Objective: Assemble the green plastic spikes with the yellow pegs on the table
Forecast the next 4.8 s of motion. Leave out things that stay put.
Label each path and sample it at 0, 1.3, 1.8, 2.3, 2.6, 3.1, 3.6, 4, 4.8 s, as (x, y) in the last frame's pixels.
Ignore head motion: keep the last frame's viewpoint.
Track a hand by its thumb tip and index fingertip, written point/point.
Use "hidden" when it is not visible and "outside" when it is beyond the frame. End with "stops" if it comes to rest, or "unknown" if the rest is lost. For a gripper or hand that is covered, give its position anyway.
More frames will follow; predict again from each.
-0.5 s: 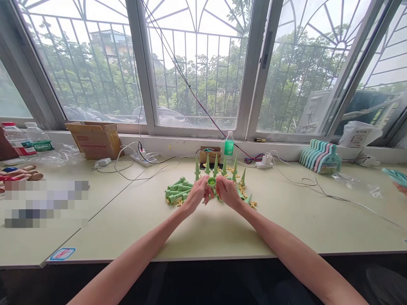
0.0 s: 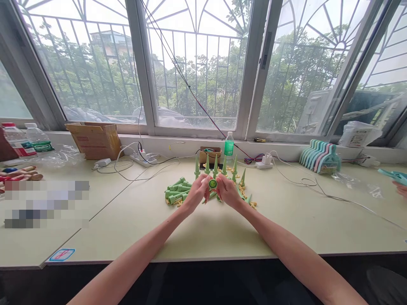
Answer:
left hand: (211, 177)/(212, 181) (214, 180)/(213, 180) (209, 176)/(210, 186) (213, 177)/(212, 185) (215, 179)/(213, 182) (216, 184)/(213, 179) stops

